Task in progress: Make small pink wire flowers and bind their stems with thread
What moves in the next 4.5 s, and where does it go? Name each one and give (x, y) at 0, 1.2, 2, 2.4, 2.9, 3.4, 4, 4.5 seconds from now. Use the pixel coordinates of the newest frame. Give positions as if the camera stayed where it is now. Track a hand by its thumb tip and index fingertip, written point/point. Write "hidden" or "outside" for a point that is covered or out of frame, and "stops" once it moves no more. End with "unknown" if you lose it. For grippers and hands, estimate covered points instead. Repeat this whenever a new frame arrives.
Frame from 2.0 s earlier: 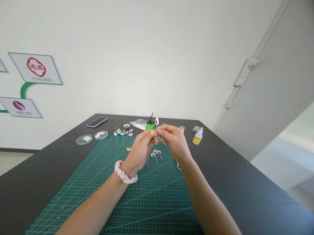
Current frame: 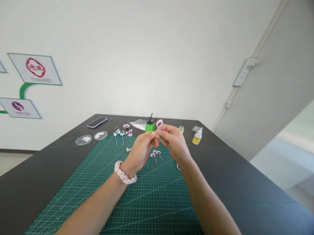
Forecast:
left hand: (157, 131)/(158, 144) (155, 132)/(156, 137) (156, 132)/(157, 136) stops

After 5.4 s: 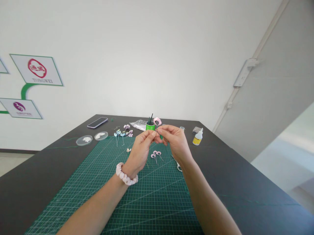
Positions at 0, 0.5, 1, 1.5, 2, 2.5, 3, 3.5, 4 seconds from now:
left hand: (157, 132)/(160, 140) (157, 131)/(160, 139) (157, 131)/(160, 140) (159, 131)/(160, 141) (159, 132)/(158, 142) (160, 132)/(157, 147) (162, 134)/(156, 148) (158, 134)/(157, 136) (155, 134)/(155, 138)

